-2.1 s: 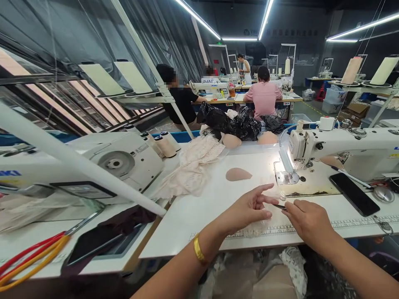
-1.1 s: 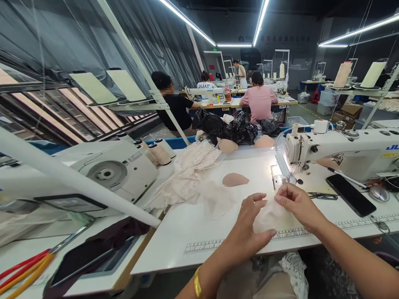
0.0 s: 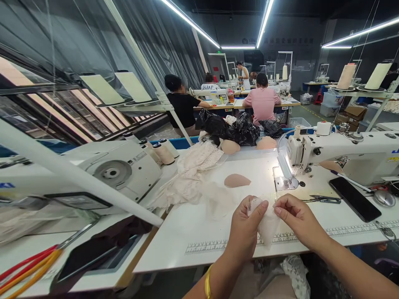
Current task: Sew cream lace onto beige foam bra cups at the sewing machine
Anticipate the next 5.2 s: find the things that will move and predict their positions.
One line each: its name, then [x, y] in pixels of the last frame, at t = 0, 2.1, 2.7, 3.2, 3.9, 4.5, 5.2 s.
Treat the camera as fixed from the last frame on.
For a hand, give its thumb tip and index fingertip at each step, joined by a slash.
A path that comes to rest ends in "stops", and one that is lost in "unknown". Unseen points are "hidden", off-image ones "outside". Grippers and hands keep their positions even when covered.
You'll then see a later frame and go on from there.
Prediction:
cream lace piece: [267, 221] [276, 213] [280, 198] [283, 197] stops
beige foam bra cup: [237, 180] [269, 215] [280, 195] [286, 191] stops
left hand: [269, 202]/[258, 213] [270, 214]/[260, 217] [273, 198]/[271, 204] [280, 197]/[278, 201] [283, 196]/[285, 199] [285, 187]/[284, 194] [284, 185]/[283, 191]
right hand: [274, 209]/[275, 212] [286, 194]/[281, 192] [287, 195]/[287, 201] [294, 197]/[287, 201] [294, 195]/[289, 199] [297, 190]/[289, 190] [298, 190]/[290, 192]

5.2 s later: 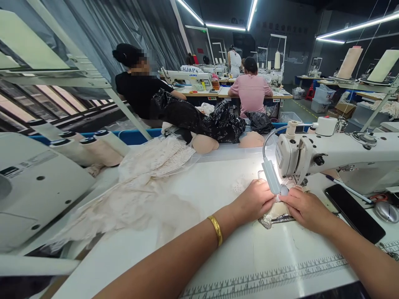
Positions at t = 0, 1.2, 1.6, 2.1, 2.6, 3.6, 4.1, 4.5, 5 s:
cream lace piece: [273, 209] [249, 253] [263, 260] [265, 254] [268, 252] [283, 237] [283, 229] [283, 227] [283, 224]
beige foam bra cup: [276, 207] [254, 258] [269, 262] [275, 253] [275, 255] [276, 212] [277, 210] stops
left hand: [274, 197]/[272, 204] [237, 272]/[250, 253] [244, 255]/[249, 244] [252, 245]/[256, 235] [265, 244]/[269, 237] [265, 234]/[265, 243] [267, 227]/[269, 236] [265, 224]/[267, 233] [267, 218]/[264, 224]
right hand: [290, 203]/[280, 205] [269, 274]/[270, 242] [280, 271]/[284, 236] [284, 264]/[287, 229] [281, 268]/[286, 229] [291, 206]/[281, 216] unknown

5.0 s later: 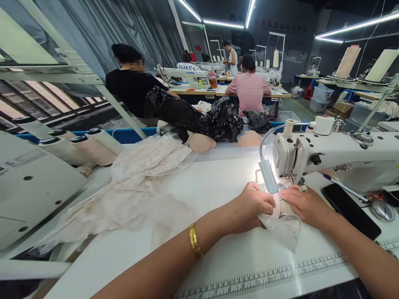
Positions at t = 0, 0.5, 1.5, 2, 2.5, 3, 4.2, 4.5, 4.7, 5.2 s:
cream lace piece: [281, 223] [274, 215] [282, 206] [281, 205] [277, 204] [279, 207] stops
left hand: [264, 218]/[261, 224] [256, 209]/[259, 217] [262, 199]/[264, 208] [270, 208]/[267, 209] [264, 220]/[265, 217] unknown
right hand: [292, 201]/[280, 203] [290, 215]/[279, 223] [295, 196]/[286, 196] [297, 197]/[285, 194] [295, 204]/[281, 204] [295, 202]/[279, 199] [296, 201]/[282, 197] [297, 191]/[287, 188] [297, 191]/[287, 189] [295, 193]/[286, 191]

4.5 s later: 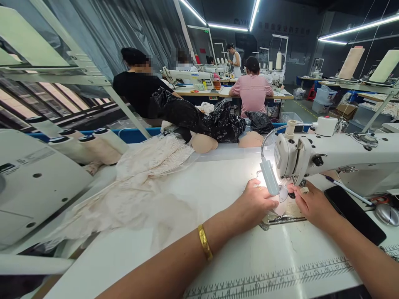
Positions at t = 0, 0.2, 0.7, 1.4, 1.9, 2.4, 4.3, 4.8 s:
cream lace piece: [277, 208] [277, 208] [277, 209] [275, 206] [265, 218] hidden hidden hidden
cream lace piece: [173, 219] [173, 219] [173, 219] [173, 219] [173, 219] [167, 241] [219, 256] [254, 230]
left hand: [263, 204]/[272, 210] [263, 205]/[272, 212] [263, 205]/[271, 210] [265, 204]/[267, 213] [264, 238]/[265, 236] [185, 263]/[194, 264] [219, 195]/[220, 191] unknown
right hand: [299, 193]/[289, 190] [299, 193]/[288, 191] [296, 195]/[287, 193] [290, 204]/[281, 205] [296, 199]/[289, 195] [294, 211]/[290, 209] [247, 213]/[257, 218] [244, 212]/[251, 223]

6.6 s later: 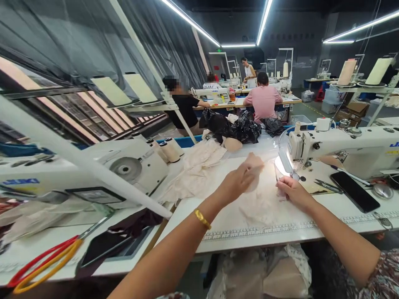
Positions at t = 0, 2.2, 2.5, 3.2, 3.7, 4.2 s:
cream lace piece: [265, 206] [271, 187] [283, 187] [282, 191] [278, 183] [280, 183]
beige foam bra cup: hidden [274, 187] [284, 185] [285, 188] [286, 187] [288, 186]
right hand: [276, 181]/[279, 188] [279, 196]/[278, 197] [291, 188]/[286, 193] [293, 191]/[286, 193] [294, 190]/[287, 193] [296, 185]/[290, 186]

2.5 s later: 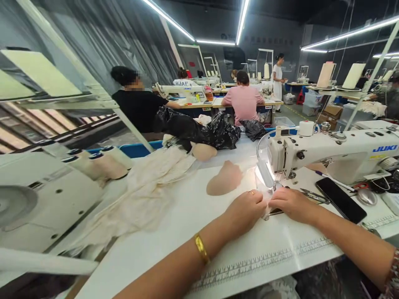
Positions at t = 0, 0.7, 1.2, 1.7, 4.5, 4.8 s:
cream lace piece: [267, 202] [266, 208] [261, 199] [263, 198] [277, 234] [277, 239]
beige foam bra cup: [268, 199] [269, 204] [270, 203] [272, 201] [280, 240] [279, 242]
left hand: [257, 207]/[257, 215] [259, 206]/[262, 215] [267, 209]/[266, 216] [273, 195]/[269, 202] [268, 228]/[264, 229] [263, 226]/[264, 225]
right hand: [276, 203]/[271, 209] [278, 207]/[270, 210] [279, 206]/[271, 210] [281, 198]/[274, 200] [285, 250]/[286, 214] [284, 241]/[288, 210]

